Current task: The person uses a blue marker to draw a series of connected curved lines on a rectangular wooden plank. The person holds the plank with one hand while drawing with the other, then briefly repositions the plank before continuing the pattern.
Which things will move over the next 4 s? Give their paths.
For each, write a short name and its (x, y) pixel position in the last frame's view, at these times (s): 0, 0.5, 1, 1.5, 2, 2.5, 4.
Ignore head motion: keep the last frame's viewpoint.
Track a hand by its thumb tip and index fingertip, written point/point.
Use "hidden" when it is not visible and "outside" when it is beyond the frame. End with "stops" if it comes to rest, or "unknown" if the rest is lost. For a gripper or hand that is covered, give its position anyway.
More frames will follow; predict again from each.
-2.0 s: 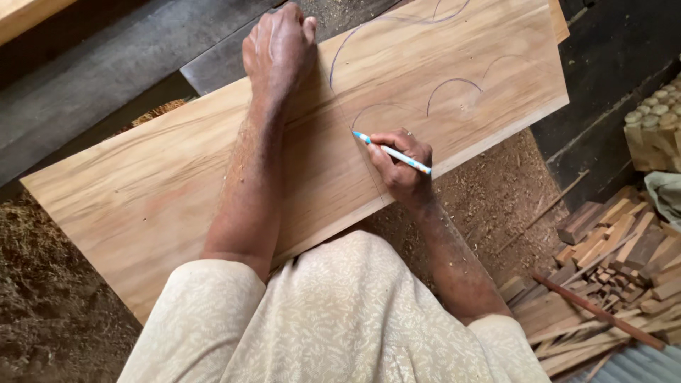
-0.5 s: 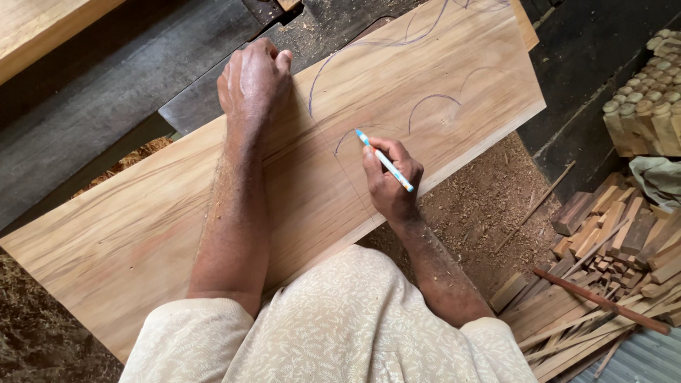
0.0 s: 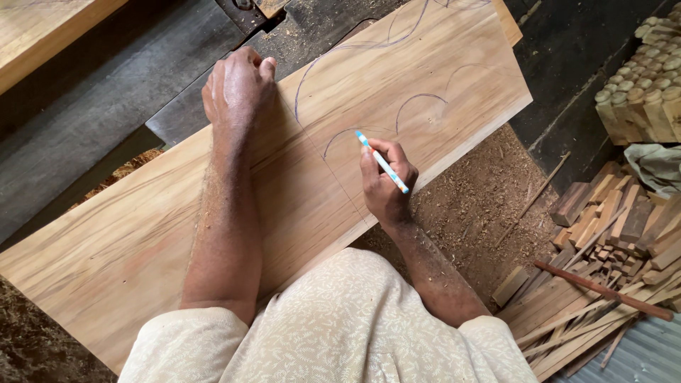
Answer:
blue and white marker pen: (382, 162) (387, 162) (397, 166) (411, 171) (413, 173) (415, 173) (390, 164)
right hand: (363, 148)/(367, 143) (373, 145)/(374, 142) (387, 151)/(389, 149) (399, 157)/(403, 155) (402, 159)/(405, 158) (403, 158)/(405, 156) (373, 149)/(377, 146)

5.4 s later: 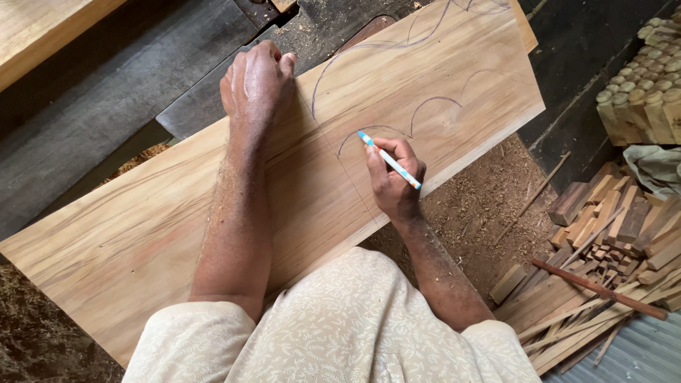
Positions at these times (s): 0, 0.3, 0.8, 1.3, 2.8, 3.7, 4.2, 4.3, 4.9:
blue and white marker pen: (389, 160) (390, 160) (389, 159) (382, 167) (446, 161) (436, 161) (452, 144) stops
right hand: (373, 146)/(375, 142) (369, 147)/(373, 144) (369, 147)/(371, 144) (361, 161)/(362, 158) (430, 146)/(432, 144) (421, 147)/(423, 144) (435, 136)/(430, 137) (432, 138)/(427, 138) (427, 140)/(425, 139)

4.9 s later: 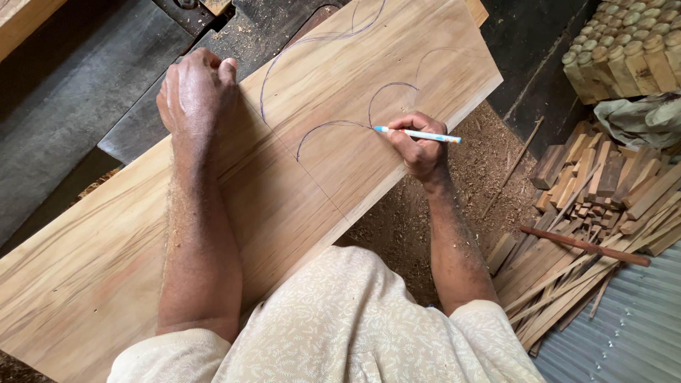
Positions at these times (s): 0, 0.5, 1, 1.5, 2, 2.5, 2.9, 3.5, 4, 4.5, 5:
blue and white marker pen: (417, 134) (408, 153) (402, 153) (401, 152) (391, 149) (385, 147) (383, 145) (371, 145) (365, 146) (357, 147) (354, 150)
right hand: (393, 130)/(391, 130) (389, 140)/(387, 139) (382, 139)/(383, 137) (380, 138)/(381, 136) (371, 136)/(372, 133) (363, 133)/(364, 130) (359, 132)/(360, 129) (347, 132)/(347, 128) (340, 134)/(342, 129) (334, 136)/(334, 131) (330, 138)/(331, 132)

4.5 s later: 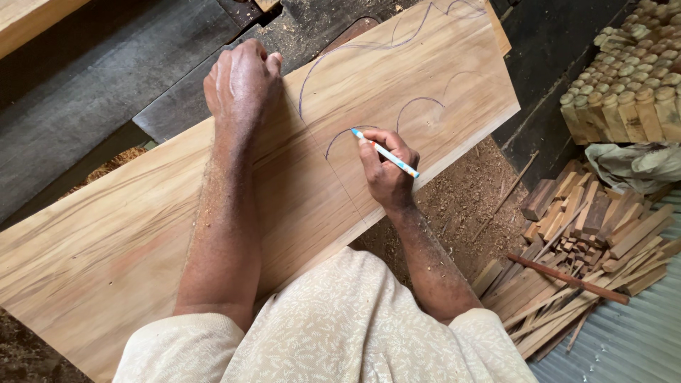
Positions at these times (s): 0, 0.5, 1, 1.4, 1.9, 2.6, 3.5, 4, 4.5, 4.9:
blue and white marker pen: (385, 152) (382, 154) (393, 150) (426, 158) (429, 162) (433, 150) (430, 150) (460, 135) (471, 113) (470, 113)
wooden plank with drawn curves: (291, 177) (290, 177) (290, 177) (293, 176) (293, 176) (296, 177) (296, 177) (300, 178) (305, 175) (307, 175)
right hand: (364, 139)/(364, 134) (361, 140)/(362, 135) (373, 137)/(372, 133) (406, 144)/(405, 142) (411, 149)/(408, 146) (412, 142)/(409, 141) (409, 142)/(407, 142) (441, 119)/(441, 118) (453, 106)/(448, 106) (450, 112)/(443, 111)

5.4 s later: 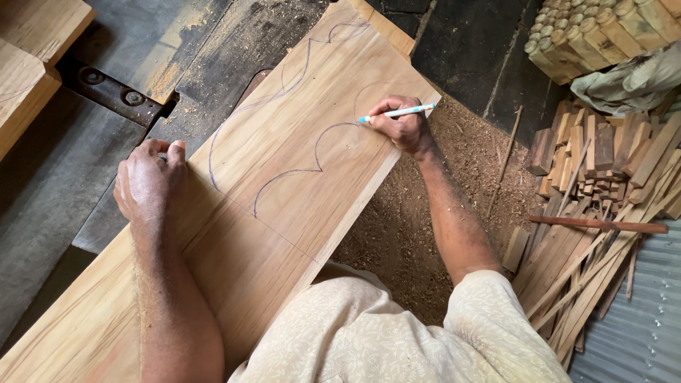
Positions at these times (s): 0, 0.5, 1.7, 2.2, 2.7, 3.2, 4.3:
blue and white marker pen: (397, 113) (394, 112) (417, 106) (406, 111) (392, 116) (419, 103) (404, 143)
wooden plank with drawn curves: (231, 240) (231, 242) (259, 241) (259, 241) (265, 223) (259, 227) (258, 213)
left hand: (179, 147)/(168, 149) (179, 146)/(169, 150) (223, 141)/(221, 140) (284, 164)/(272, 175) (260, 187)/(257, 198) (265, 187)/(260, 198) (227, 312)/(223, 310)
right hand: (372, 117)/(370, 117) (371, 110)/(369, 113) (396, 97)/(396, 96) (390, 108)/(387, 105) (377, 110)/(376, 99) (404, 93)/(402, 85) (395, 131)/(389, 122)

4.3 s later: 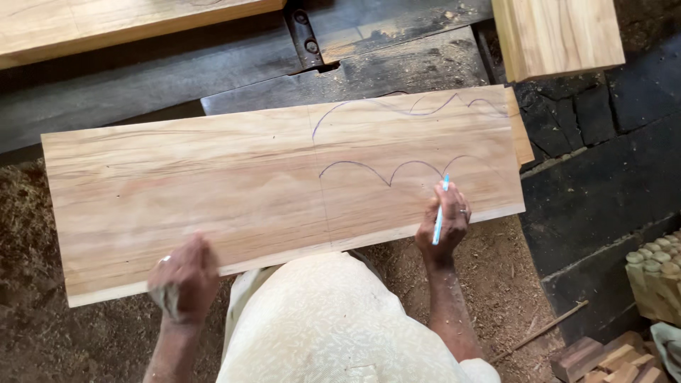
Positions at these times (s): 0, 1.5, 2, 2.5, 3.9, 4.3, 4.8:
blue and white marker pen: (441, 211) (325, 166) (327, 167) (322, 172) (324, 159) stops
wooden plank with drawn curves: (289, 183) (273, 148) (248, 165) (249, 164) (257, 161) stops
left hand: (207, 236)/(205, 233) (64, 214)/(90, 224) (56, 249)/(62, 240) outside (57, 131)/(61, 126) stops
right hand: (439, 196)/(439, 185) (308, 172)/(310, 148) (306, 172)/(313, 147) (307, 163)/(303, 155) (311, 154)/(311, 145) stops

